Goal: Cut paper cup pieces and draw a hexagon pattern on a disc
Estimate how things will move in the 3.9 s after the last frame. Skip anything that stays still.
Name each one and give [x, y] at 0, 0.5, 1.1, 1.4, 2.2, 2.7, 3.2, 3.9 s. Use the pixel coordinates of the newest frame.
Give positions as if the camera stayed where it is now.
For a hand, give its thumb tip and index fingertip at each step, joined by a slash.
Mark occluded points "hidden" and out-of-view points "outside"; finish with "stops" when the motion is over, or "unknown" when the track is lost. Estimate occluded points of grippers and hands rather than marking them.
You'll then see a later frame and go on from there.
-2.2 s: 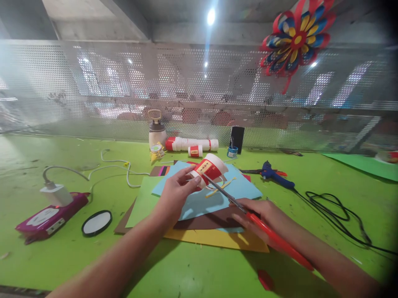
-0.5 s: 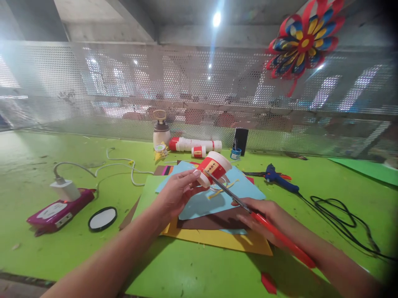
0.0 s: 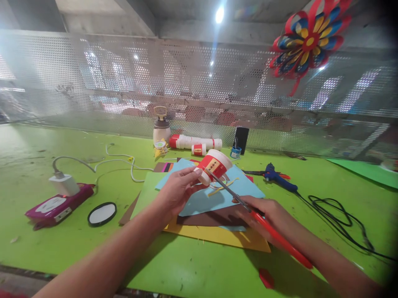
left hand: [206, 169]/[209, 172] [206, 170]/[206, 163] [208, 172]/[205, 164] [211, 177]/[203, 162] [206, 171]/[201, 163] [211, 174]/[201, 164] [207, 171]/[203, 164] [206, 169]/[203, 163]
right hand: [237, 210]/[230, 204] [236, 212]/[229, 207] [237, 213]/[232, 209] [234, 212]/[229, 209] [235, 212]/[231, 211] [236, 212]/[228, 206] [235, 212]/[230, 207] [235, 212]/[233, 216]

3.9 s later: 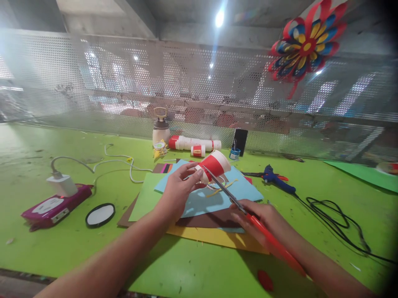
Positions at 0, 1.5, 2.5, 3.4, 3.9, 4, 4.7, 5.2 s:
red and yellow handled scissors: [241, 208] [237, 208] [237, 209] [238, 209] [248, 189] [246, 191] [244, 199] [244, 199]
red and white paper cup (base part): [211, 167] [208, 172] [205, 173] [202, 180] [183, 177] [182, 176] [184, 177] [195, 175]
red and white paper cup wall piece: hidden hidden hidden [203, 164] [194, 178] [194, 178] [198, 176] [226, 142]
left hand: [206, 170]/[203, 165] [208, 176]/[201, 170] [209, 182]/[202, 169] [212, 187]/[200, 164] [188, 166]/[189, 168] [187, 165]/[189, 167] [187, 167]/[188, 169] [200, 169]/[197, 168]
right hand: [234, 214]/[233, 217] [231, 216]/[227, 216] [232, 215]/[227, 212] [233, 215]/[230, 216] [242, 196]/[245, 192] [245, 197]/[248, 193] [202, 180]/[201, 179] [227, 143]/[228, 142]

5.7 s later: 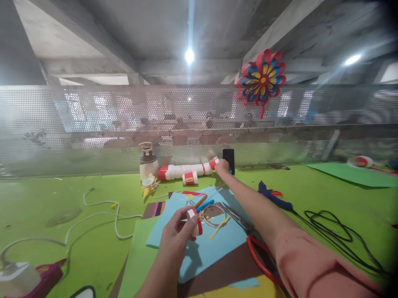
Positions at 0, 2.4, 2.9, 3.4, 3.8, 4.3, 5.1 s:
red and yellow handled scissors: [246, 228] [246, 228] [246, 228] [246, 228] [249, 229] [246, 223] [247, 209]
red and white paper cup (base part): [195, 222] [197, 224] [198, 223] [198, 225] [199, 225] [205, 224] [206, 209]
red and white paper cup wall piece: [213, 164] hidden [210, 172] stops
left hand: [197, 214]/[194, 209] [202, 217]/[199, 212] [200, 217]/[199, 211] [201, 217]/[197, 208] [197, 216]/[204, 211] [197, 220]/[203, 205] [200, 208]/[202, 198]

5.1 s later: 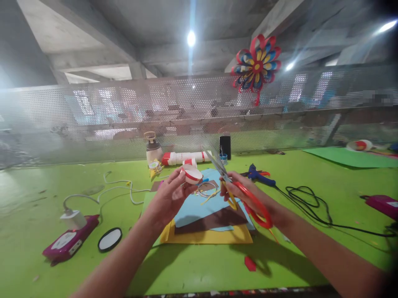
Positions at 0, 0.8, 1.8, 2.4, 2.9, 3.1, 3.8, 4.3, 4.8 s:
red and yellow handled scissors: [227, 179] [224, 189] [223, 192] [221, 198] [223, 198] [222, 198] [224, 196] stops
red and white paper cup (base part): [192, 175] [194, 181] [191, 176] [200, 183] [199, 182] [199, 182] [199, 182] [200, 184] [200, 186]
left hand: [187, 173]/[190, 168] [198, 181]/[194, 172] [198, 184]/[186, 169] [205, 195]/[194, 175] [204, 193]/[195, 174] [204, 193]/[196, 174] [203, 193]/[195, 173] [203, 196]/[193, 175] [202, 196]/[193, 176]
right hand: [225, 186]/[223, 183] [223, 197]/[216, 196] [219, 200]/[219, 201] [215, 210]/[216, 208] [217, 211]/[216, 206] [217, 211]/[217, 207] [219, 212]/[219, 199] [222, 214]/[221, 196] [218, 214]/[219, 198]

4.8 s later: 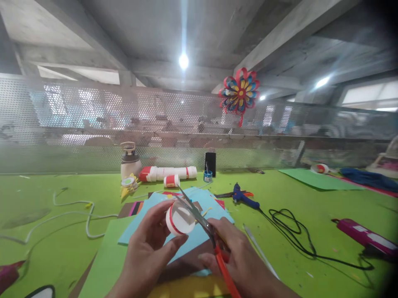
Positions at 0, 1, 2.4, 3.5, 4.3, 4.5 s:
left hand: [182, 232]/[173, 205] [184, 234]/[173, 208] [185, 234]/[175, 206] [184, 240]/[174, 206] [186, 242]/[177, 208] [186, 244]/[178, 209]

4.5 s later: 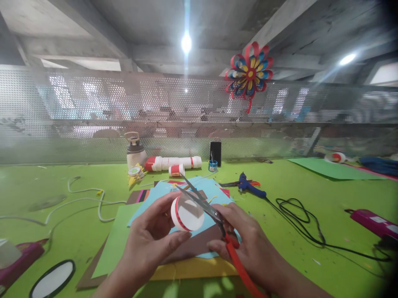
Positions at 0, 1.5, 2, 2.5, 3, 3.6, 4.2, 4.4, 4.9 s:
red and white paper cup (base part): [187, 212] [188, 217] [185, 215] [187, 218] [187, 218] [183, 218] [186, 222] [185, 221] [187, 207]
left hand: [190, 231]/[181, 196] [180, 237]/[183, 199] [174, 229]/[181, 199] [175, 229]/[185, 202] [173, 223]/[182, 200] [170, 220]/[185, 207] [174, 221]/[189, 212] [172, 219]/[187, 213] [175, 213]/[185, 192]
right hand: [211, 240]/[209, 211] [212, 246]/[209, 214] [212, 248]/[210, 217] [211, 250]/[209, 216] [210, 248]/[208, 212] [212, 249]/[209, 218] [211, 250]/[208, 215] [212, 249]/[208, 217] [211, 237]/[210, 212]

